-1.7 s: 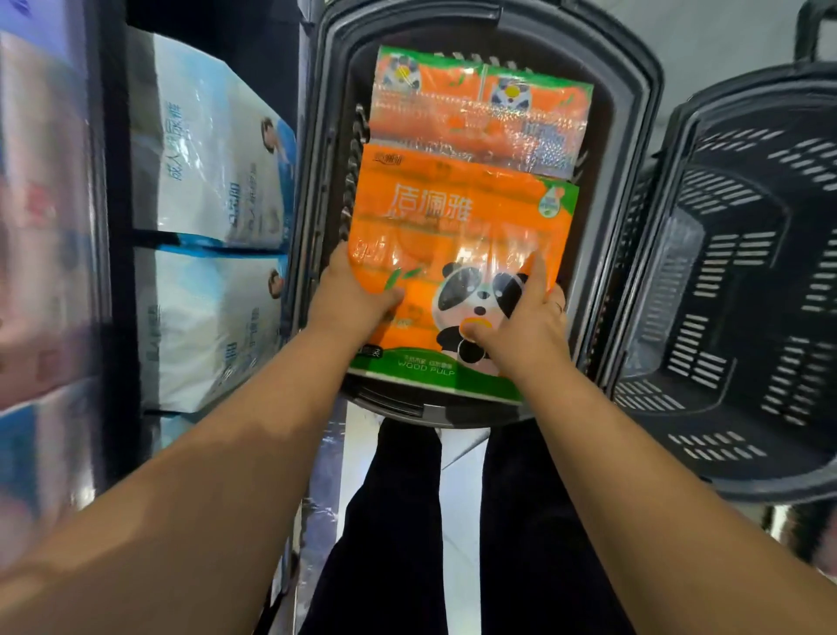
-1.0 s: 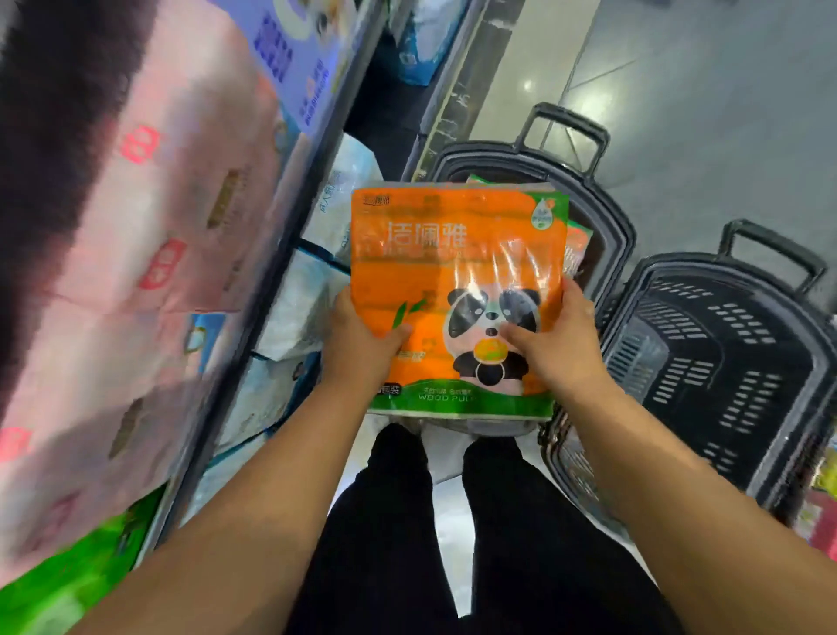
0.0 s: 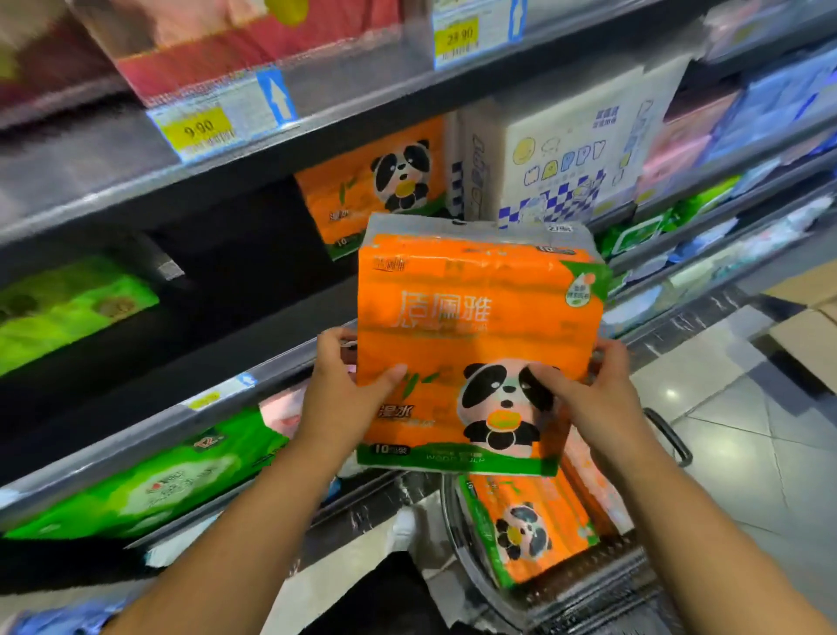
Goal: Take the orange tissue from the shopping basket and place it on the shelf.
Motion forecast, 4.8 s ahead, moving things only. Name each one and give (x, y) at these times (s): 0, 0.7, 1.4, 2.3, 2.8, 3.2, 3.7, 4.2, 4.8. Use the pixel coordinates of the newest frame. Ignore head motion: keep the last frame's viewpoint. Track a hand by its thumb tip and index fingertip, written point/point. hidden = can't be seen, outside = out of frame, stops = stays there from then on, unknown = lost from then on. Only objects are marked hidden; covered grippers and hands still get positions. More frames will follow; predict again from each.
orange panda tissue pack: (473, 347) (419, 266) (419, 207) (415, 227) (407, 234) (415, 232) (402, 223) (406, 214) (345, 207)
left hand: (405, 361)/(361, 328) (297, 279)/(279, 282) (283, 279)/(252, 284) (353, 277)/(289, 237) (341, 259)/(276, 217) (351, 277)/(299, 245) (347, 264)/(315, 248) (350, 270)/(317, 250) (443, 390)/(436, 332)
right hand: (536, 363)/(575, 340) (470, 272)/(509, 234) (475, 241)/(514, 189) (428, 236)/(475, 196) (410, 281)/(423, 246) (394, 271)/(415, 234) (389, 256)/(407, 222) (402, 268)/(414, 220) (487, 402)/(504, 355)

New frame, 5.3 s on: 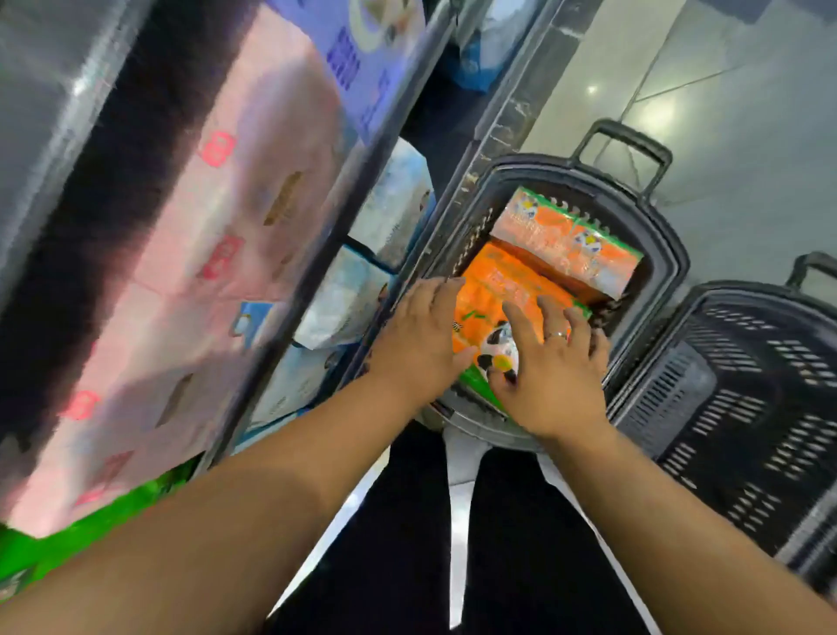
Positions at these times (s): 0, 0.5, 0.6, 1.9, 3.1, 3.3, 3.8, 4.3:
orange panda tissue pack: (504, 321) (508, 324) (509, 325) (491, 289) hidden hidden hidden hidden
left hand: (478, 345)/(456, 278) (472, 328)/(459, 280) (473, 328)/(458, 280) (428, 332)/(345, 279) outside unknown
right hand: (490, 367)/(512, 306) (492, 359)/(546, 328) (498, 356)/(559, 332) (528, 333)/(620, 231) unknown

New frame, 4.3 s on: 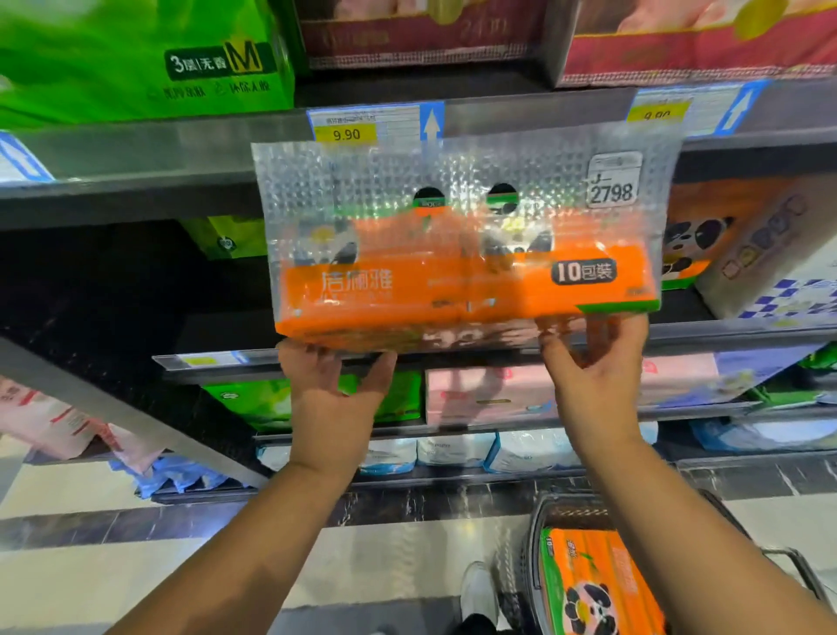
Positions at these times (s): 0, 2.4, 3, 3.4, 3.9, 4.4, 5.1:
orange panda tissue pack: (468, 268) hidden (463, 156) (459, 181) stops
orange panda tissue pack: (695, 556) (695, 556) (695, 556) (695, 556) (695, 556) (695, 556) (745, 579)

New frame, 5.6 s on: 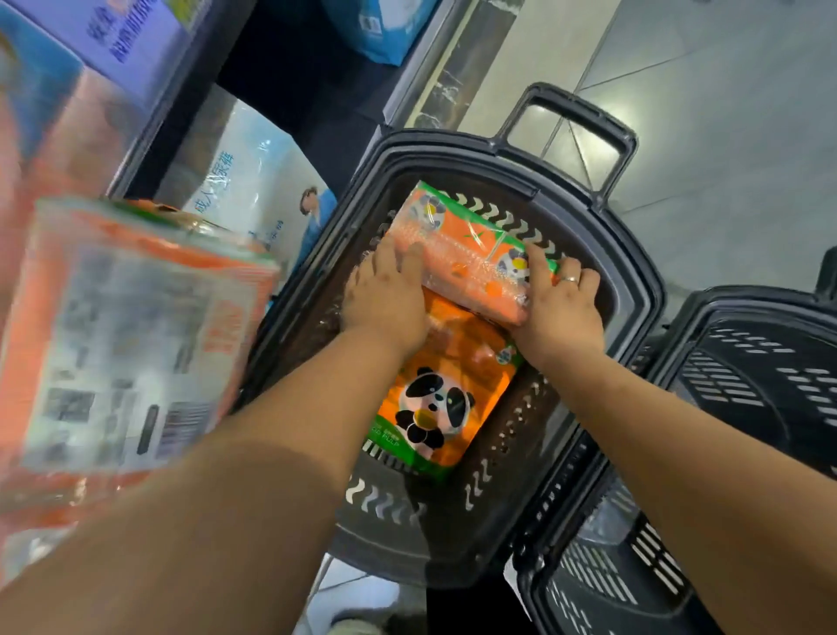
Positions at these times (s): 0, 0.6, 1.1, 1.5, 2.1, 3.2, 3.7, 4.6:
orange panda tissue pack: (464, 259) (497, 277) (588, 391) hidden hidden hidden hidden hidden
left hand: (431, 313)/(420, 240) (409, 325)/(429, 228) (504, 336)/(392, 121) unknown
right hand: (499, 317)/(538, 236) (536, 347)/(594, 252) (705, 511)/(799, 285) unknown

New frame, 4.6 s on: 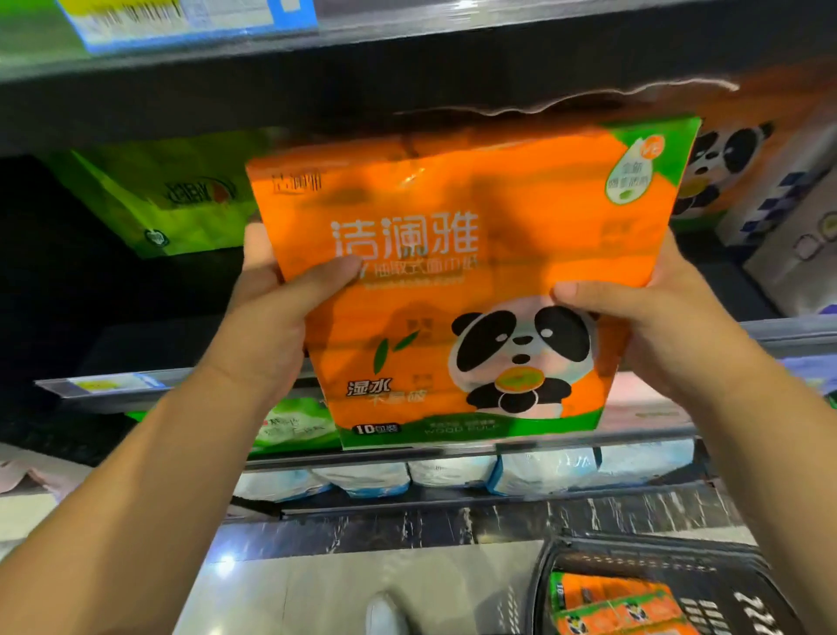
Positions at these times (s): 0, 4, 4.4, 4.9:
orange panda tissue pack: (471, 281) (437, 130) (453, 120) (445, 123)
left hand: (370, 256)/(336, 217) (381, 204)/(361, 184) (391, 190)/(335, 152) (404, 209)/(370, 130)
right hand: (560, 288)/(589, 204) (489, 200)/(539, 138) (506, 186)/(539, 164) (492, 216)/(497, 159)

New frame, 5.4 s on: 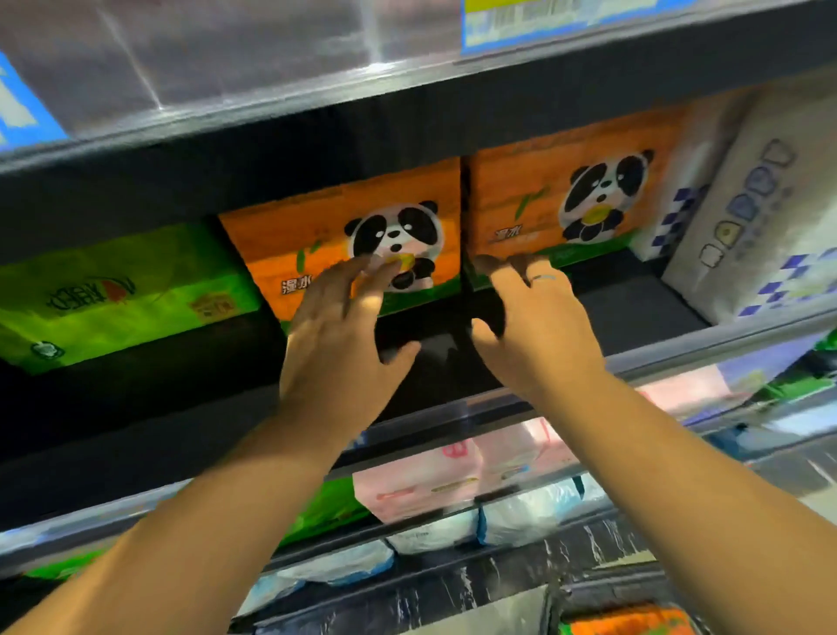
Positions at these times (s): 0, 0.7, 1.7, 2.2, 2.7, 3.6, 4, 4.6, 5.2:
orange panda tissue pack: (628, 623) (628, 623) outside outside outside outside outside outside (691, 319)
left hand: (415, 340)/(387, 261) (717, 629)/(727, 528) outside outside outside/(647, 633) (681, 616)/(630, 563) outside/(625, 516) (701, 511)/(525, 372) (570, 331)/(509, 271)
right hand: (475, 312)/(489, 267) outside outside outside outside outside outside outside (775, 352)/(820, 261)

